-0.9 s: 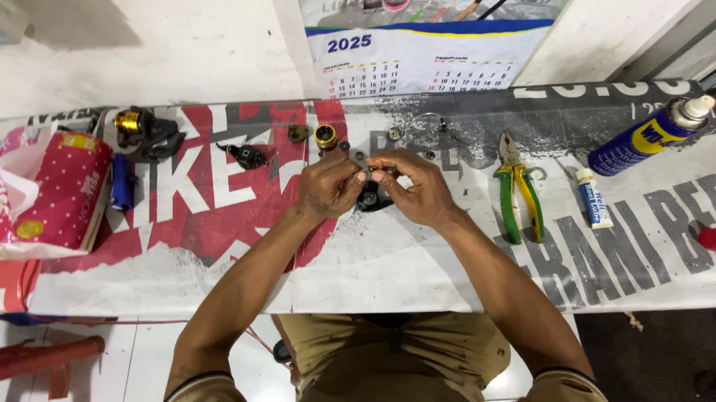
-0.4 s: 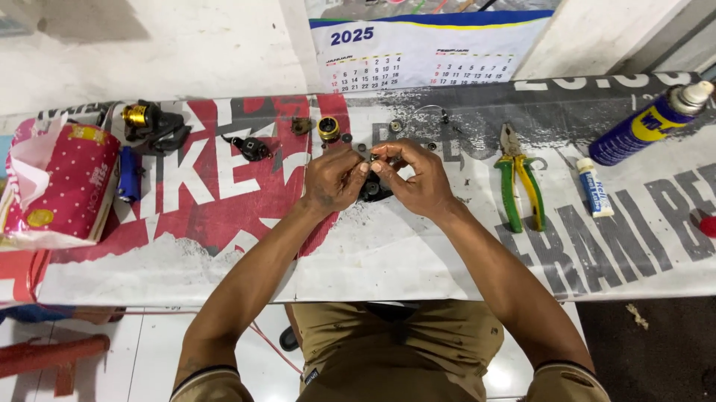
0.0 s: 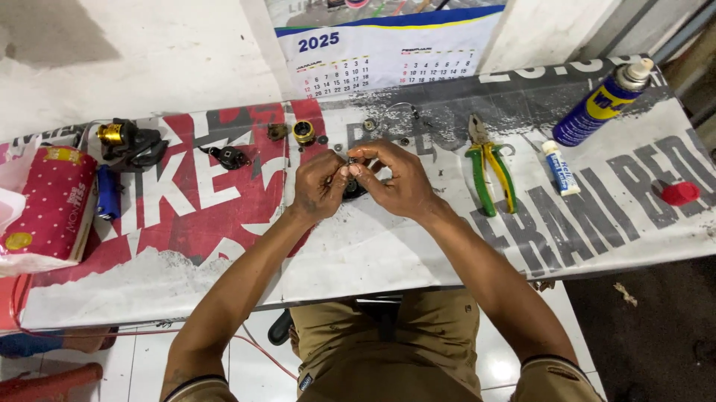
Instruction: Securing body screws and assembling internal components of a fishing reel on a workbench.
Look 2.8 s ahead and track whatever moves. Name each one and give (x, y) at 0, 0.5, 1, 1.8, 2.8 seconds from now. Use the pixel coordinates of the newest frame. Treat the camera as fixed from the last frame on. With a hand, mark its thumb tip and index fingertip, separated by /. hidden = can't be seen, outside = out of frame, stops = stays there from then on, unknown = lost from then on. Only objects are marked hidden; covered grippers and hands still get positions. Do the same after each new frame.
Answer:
small metal reel part: (348, 164) (365, 161) (366, 157) (299, 130) (300, 130)
left hand: (343, 165)/(341, 185) (361, 165)/(357, 181) (362, 160)/(352, 182) (294, 133)/(312, 155) (299, 144)/(315, 134)
right hand: (350, 167)/(351, 152) (371, 162)/(368, 151) (375, 159)/(374, 155) (303, 136)/(300, 126) (305, 136)/(303, 129)

